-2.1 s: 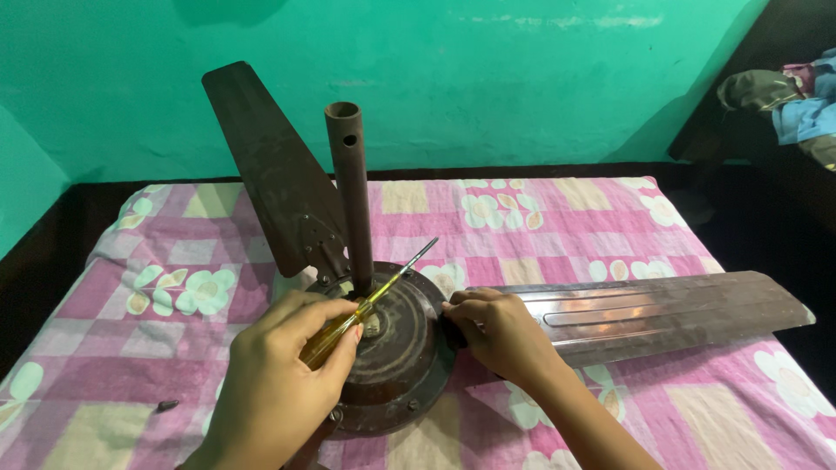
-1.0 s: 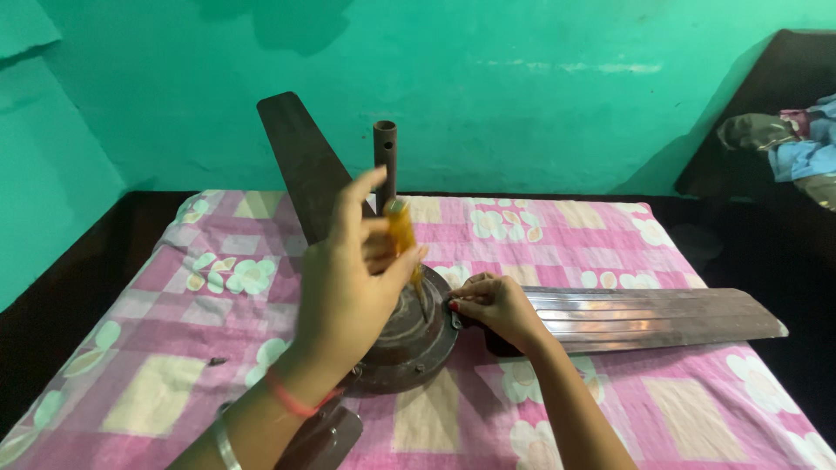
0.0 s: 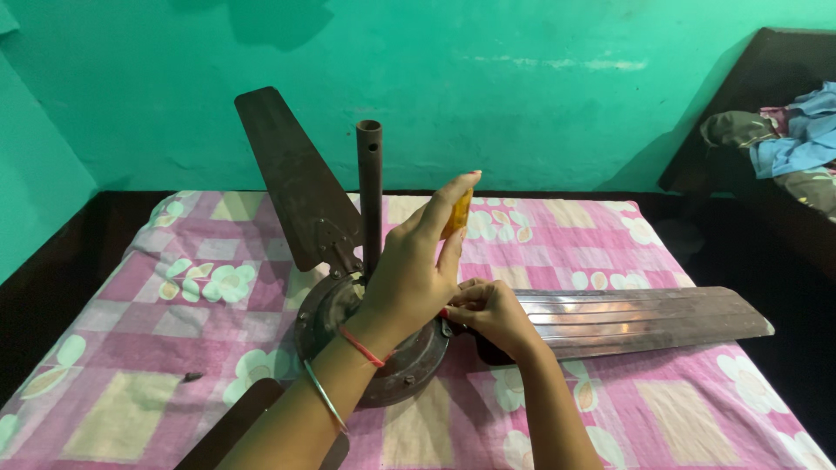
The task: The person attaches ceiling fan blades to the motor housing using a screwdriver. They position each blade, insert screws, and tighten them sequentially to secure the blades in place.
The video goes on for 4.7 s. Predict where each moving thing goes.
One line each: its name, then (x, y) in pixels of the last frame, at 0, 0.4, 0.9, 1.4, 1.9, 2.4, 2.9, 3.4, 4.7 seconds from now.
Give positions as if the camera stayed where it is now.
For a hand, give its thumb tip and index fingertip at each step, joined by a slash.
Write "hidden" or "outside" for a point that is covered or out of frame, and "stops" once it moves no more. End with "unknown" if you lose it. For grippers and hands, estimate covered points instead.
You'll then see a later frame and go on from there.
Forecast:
yellow-handled screwdriver: (455, 225) (456, 224) (464, 224) (462, 220) (462, 220) (463, 219) (461, 215) (467, 212) (474, 219)
left hand: (464, 231)/(473, 173) (478, 221)/(472, 164) (481, 216)/(479, 158) (480, 218)/(471, 157) (480, 219)/(471, 160) (480, 214)/(477, 159) (476, 210)/(471, 152) (483, 210)/(480, 157) (490, 213)/(490, 166)
right hand: (446, 312)/(445, 309) (447, 312)/(446, 308) (448, 313)/(451, 314) (446, 314)/(446, 312) (445, 314)/(447, 314) (445, 314)/(450, 315) (443, 314)/(441, 307) (445, 313)/(446, 311) (556, 324)/(630, 303)

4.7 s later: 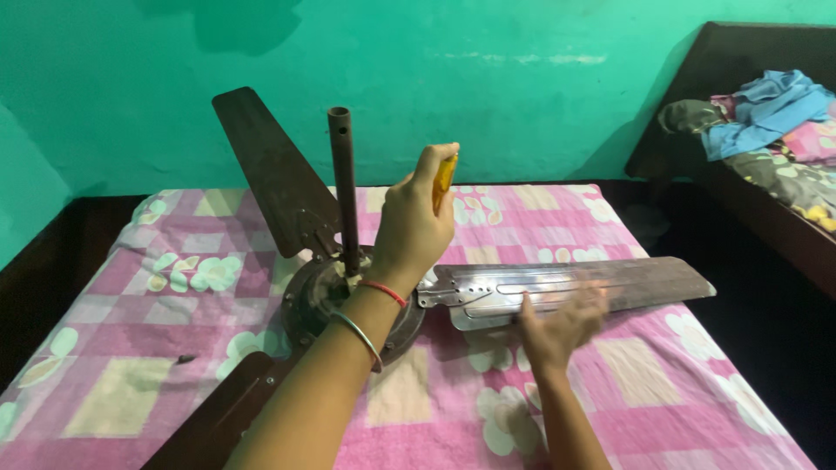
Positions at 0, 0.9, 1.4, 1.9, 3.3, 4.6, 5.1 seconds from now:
brown fan blade: (570, 290) (572, 284) (592, 273) (599, 272) stops
left hand: (455, 187)/(451, 143) (458, 187)/(446, 148) (448, 190)/(434, 147) (446, 185)/(433, 139) (451, 184)/(443, 132) (445, 178)/(439, 136) (439, 174)/(437, 126)
right hand: (526, 294)/(590, 268) (538, 294)/(534, 290) (546, 290)/(548, 286) stops

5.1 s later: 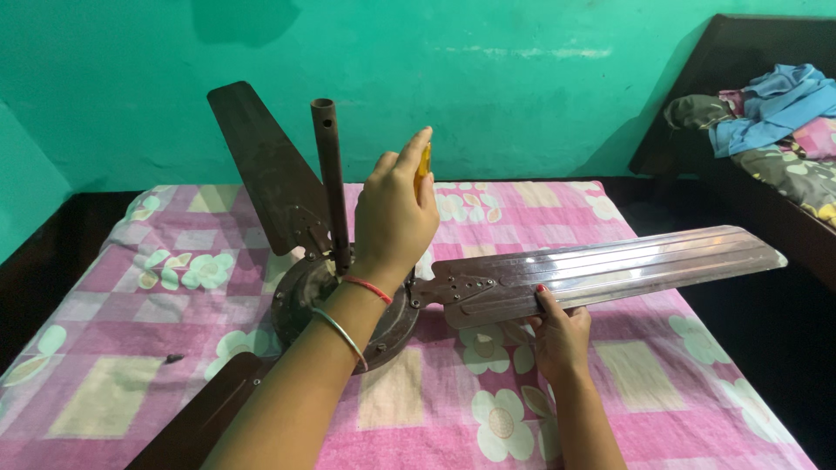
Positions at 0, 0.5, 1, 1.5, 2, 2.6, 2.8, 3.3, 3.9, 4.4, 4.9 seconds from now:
left hand: (432, 173)/(429, 124) (434, 174)/(422, 128) (439, 182)/(427, 142) (435, 179)/(431, 135) (436, 171)/(437, 123) (434, 183)/(418, 136) (431, 179)/(425, 128) (430, 181)/(423, 124) (442, 190)/(432, 137) (437, 182)/(433, 129) (439, 180)/(426, 125)

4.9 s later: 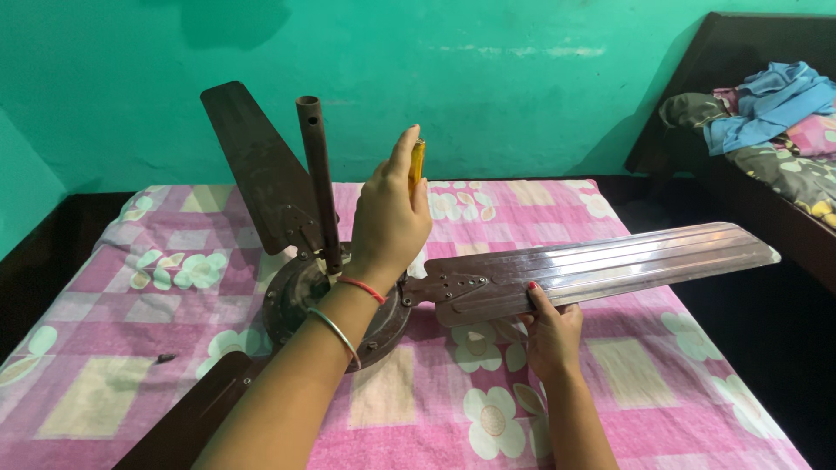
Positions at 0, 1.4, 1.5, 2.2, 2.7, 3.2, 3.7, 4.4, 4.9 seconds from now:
left hand: (428, 178)/(415, 123) (426, 179)/(415, 134) (427, 174)/(419, 125) (415, 178)/(407, 125) (427, 184)/(431, 131) (426, 178)/(420, 131) (433, 189)/(420, 139) (432, 181)/(434, 126) (432, 183)/(440, 131)
right hand: (536, 285)/(540, 281) (524, 288)/(532, 278) (512, 293)/(523, 281) stops

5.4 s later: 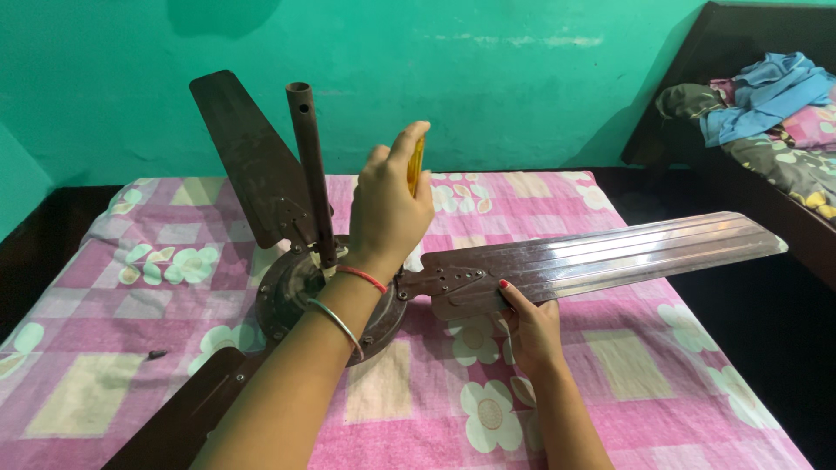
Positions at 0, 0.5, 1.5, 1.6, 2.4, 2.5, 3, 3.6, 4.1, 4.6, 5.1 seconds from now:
yellow-handled screwdriver: (414, 178) (414, 178) (421, 168) (431, 164) (404, 169) (400, 171) (426, 218) (514, 420) (426, 400) stops
brown fan blade: (592, 260) (591, 259) (595, 264) (598, 263) (599, 263) (600, 263) (598, 259) (591, 259) (599, 263) (609, 270) (609, 270)
left hand: (424, 174)/(421, 120) (422, 177)/(417, 119) (426, 182)/(425, 121) (430, 182)/(432, 120) (414, 181)/(401, 117) (411, 180)/(397, 116) (437, 222)/(446, 160) (497, 426)/(517, 397) (411, 343)/(399, 294) (399, 330)/(393, 283) (399, 330)/(398, 286)
right hand: (507, 284)/(511, 274) (506, 285)/(513, 274) (488, 291)/(484, 292) (489, 292)/(488, 288) (489, 290)/(490, 293) (491, 291)/(490, 295) (499, 289)/(474, 289) (527, 278)/(483, 273) (494, 288)/(479, 294) (490, 294)/(475, 293) (488, 288)/(470, 300)

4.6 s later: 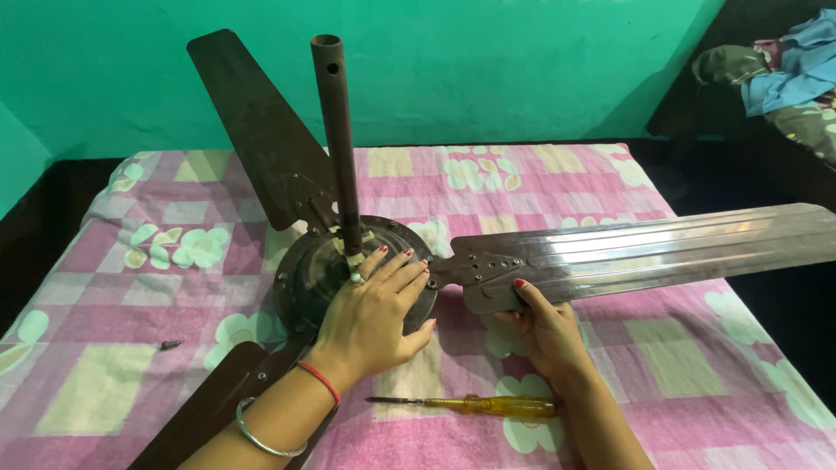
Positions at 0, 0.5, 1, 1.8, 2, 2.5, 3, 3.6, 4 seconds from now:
brown fan blade: (643, 253) (642, 254) (632, 238) (606, 240) stops
left hand: (429, 325)/(422, 274) (430, 325)/(428, 277) (436, 325)/(424, 274) (185, 318)/(156, 271) (165, 362)/(121, 303) (169, 368)/(123, 313) (167, 373)/(164, 319) (205, 337)/(193, 317) (434, 378)/(429, 365)
right hand: (525, 283)/(506, 282) (521, 277)/(500, 288) (498, 287)/(486, 307) (269, 299)/(253, 250) (226, 314)/(224, 276) (176, 337)/(169, 333) (191, 339)/(179, 332) (255, 326)/(244, 315) (455, 304)/(449, 290)

